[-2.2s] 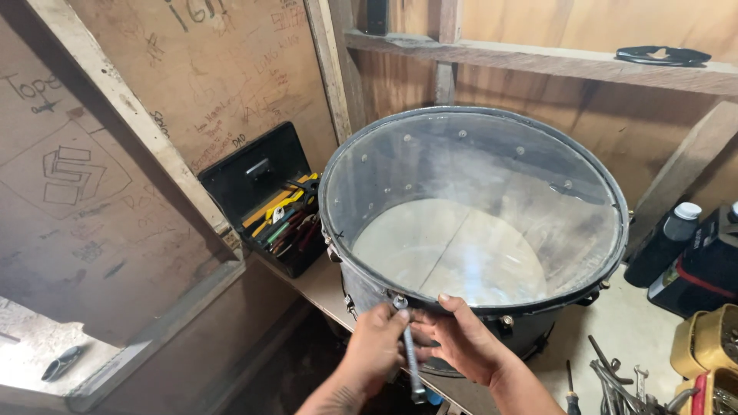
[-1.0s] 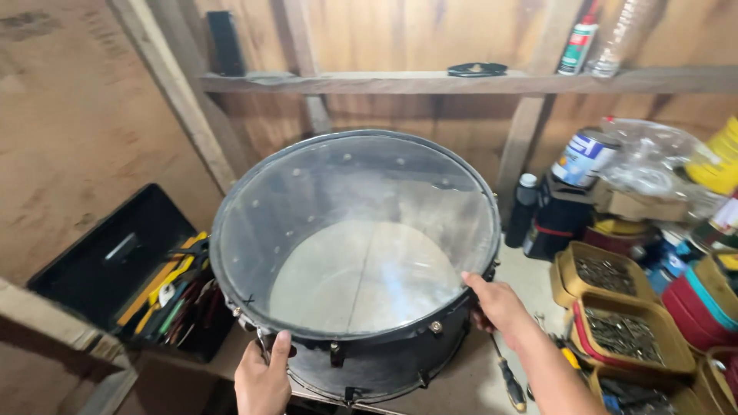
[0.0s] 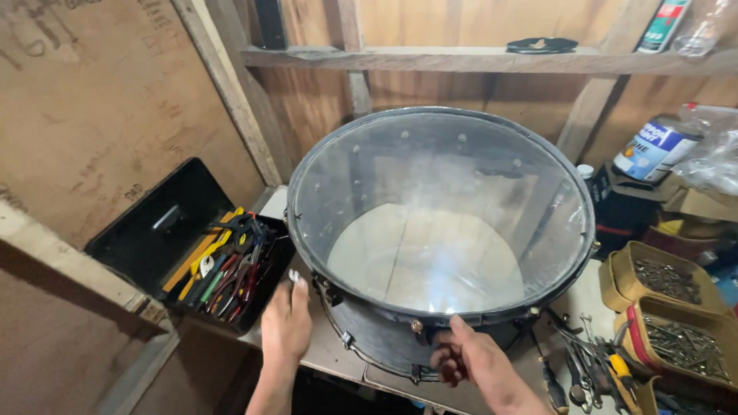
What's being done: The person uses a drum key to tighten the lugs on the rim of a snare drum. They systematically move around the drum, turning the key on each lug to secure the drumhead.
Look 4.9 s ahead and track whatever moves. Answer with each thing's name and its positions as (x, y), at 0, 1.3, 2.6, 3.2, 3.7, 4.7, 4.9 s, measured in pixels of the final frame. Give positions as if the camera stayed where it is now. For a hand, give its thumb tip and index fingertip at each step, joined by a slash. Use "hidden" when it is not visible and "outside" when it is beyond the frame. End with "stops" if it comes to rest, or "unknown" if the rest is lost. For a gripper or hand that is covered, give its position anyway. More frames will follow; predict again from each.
black drum with clear head: (439, 236) (461, 239) stops
silver wrench: (292, 288) (372, 352) (403, 347) (402, 347) (401, 346) (429, 385) (395, 388)
left hand: (301, 284)/(301, 293) (405, 345)/(392, 357) (425, 335)/(414, 331) (422, 337)/(414, 330) (423, 334)/(415, 331) (415, 341)/(430, 352) (406, 341)/(413, 353)
right hand: (459, 317)/(433, 344) (466, 308)/(430, 347) stops

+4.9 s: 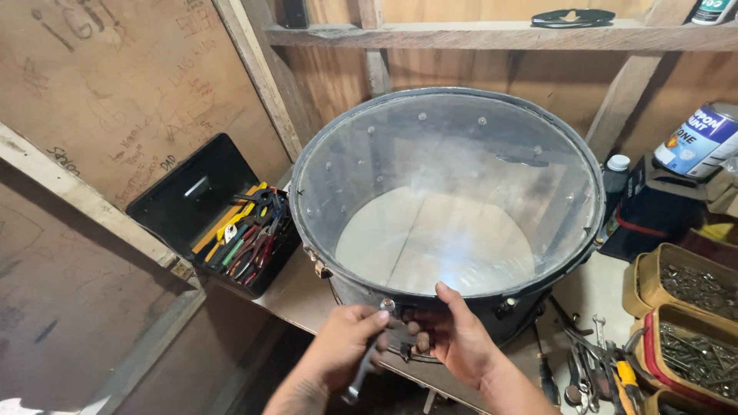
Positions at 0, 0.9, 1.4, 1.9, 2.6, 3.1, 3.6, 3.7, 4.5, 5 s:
black drum with clear head: (446, 219) (444, 219) (445, 220) (450, 219) (444, 220) (444, 221) (450, 221) (451, 220) (485, 214) (493, 211)
silver wrench: (368, 354) (409, 345) (432, 331) (361, 300) (379, 311) (394, 353) (426, 335) (422, 338) (401, 350) (423, 344)
left hand: (384, 313)/(391, 325) (393, 315)/(407, 319) (404, 306)/(414, 309) (372, 303)/(361, 295) (394, 313)/(384, 308) (386, 315)/(398, 322) (399, 310)/(407, 312) (398, 311)/(405, 313) (393, 310)/(393, 311) (407, 309)/(414, 313)

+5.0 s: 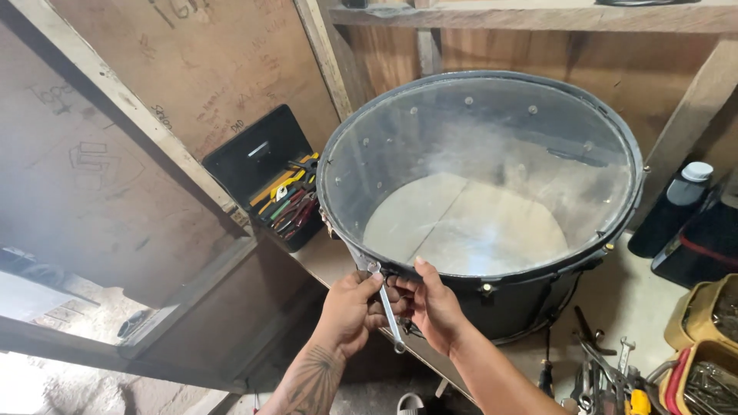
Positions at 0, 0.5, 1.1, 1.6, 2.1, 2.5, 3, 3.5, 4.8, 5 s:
black drum with clear head: (480, 201) (465, 208) (430, 199) (417, 195) (421, 197) stops
silver wrench: (387, 309) (356, 293) (355, 275) (356, 278) (355, 309) (367, 311) (335, 267) (387, 305) (367, 307) (345, 262)
left hand: (378, 276)/(387, 282) (363, 278)/(366, 280) (370, 278)/(365, 271) (367, 274)/(361, 268) (358, 280)/(368, 288) (366, 277)/(375, 286) (342, 270)/(341, 264) (375, 276)/(387, 279) (367, 272)/(374, 275) (348, 271)/(352, 265)
right hand: (422, 261)/(388, 285) (425, 268)/(393, 289) (418, 260)/(385, 274) (414, 257)/(381, 274) (413, 258)/(384, 276) (416, 257)/(388, 270) (416, 258)/(381, 276) (414, 259)/(379, 276) (417, 257)/(388, 271) (416, 255)/(381, 273)

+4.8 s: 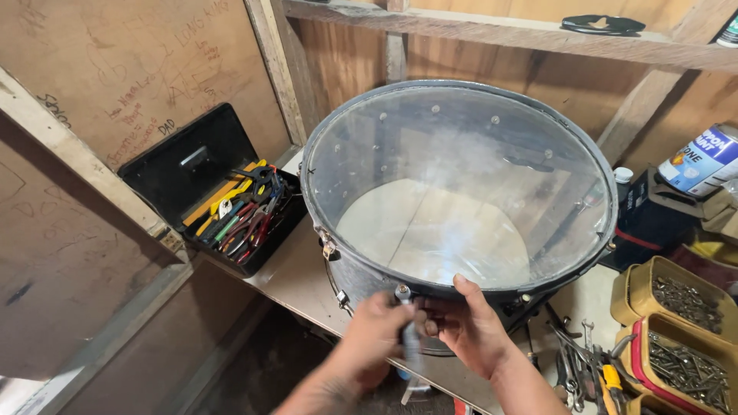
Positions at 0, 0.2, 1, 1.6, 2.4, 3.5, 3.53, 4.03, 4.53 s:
black drum with clear head: (458, 211) (460, 211) (454, 210) (457, 211) (471, 210) (505, 156) (504, 156) (486, 149) (488, 138)
silver wrench: (411, 341) (378, 292) (435, 336) (376, 299) (379, 288) (359, 290) (359, 288) (388, 329) (365, 314)
left hand: (406, 301)/(409, 302) (386, 303)/(385, 294) (414, 297)/(422, 301) (386, 302)/(384, 297) (385, 297)/(378, 291) (366, 297)/(360, 295) (367, 295)/(360, 290) (386, 317)/(387, 323) (371, 312)/(369, 314)
right hand: (461, 278)/(424, 296) (459, 276)/(415, 299) (462, 278)/(420, 296) (457, 276)/(416, 299) (458, 280)/(414, 308) (427, 306)/(396, 318) (425, 309)/(393, 323) (422, 313)/(396, 319) (424, 318)/(398, 316)

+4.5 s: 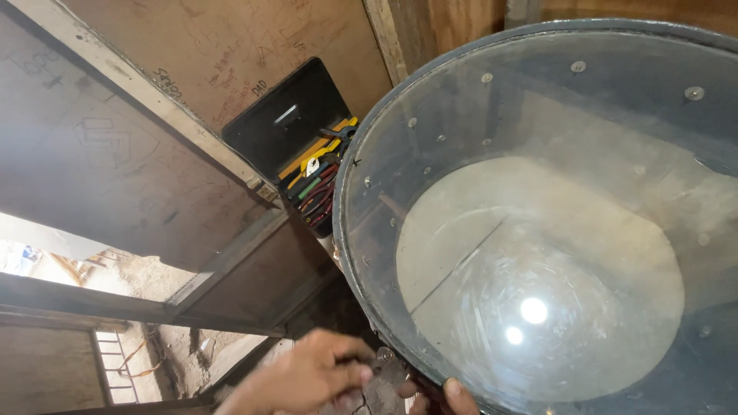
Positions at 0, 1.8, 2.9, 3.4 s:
black drum with clear head: (553, 228) (477, 258) stops
silver wrench: (367, 364) hidden (654, 259) (657, 268)
left hand: (371, 367)/(375, 362) (362, 389)/(382, 352) (560, 199)/(572, 167) (552, 204)/(558, 174)
right hand: (450, 378)/(427, 354) (475, 414)/(485, 380) (663, 283)/(672, 291) (662, 296)/(668, 300)

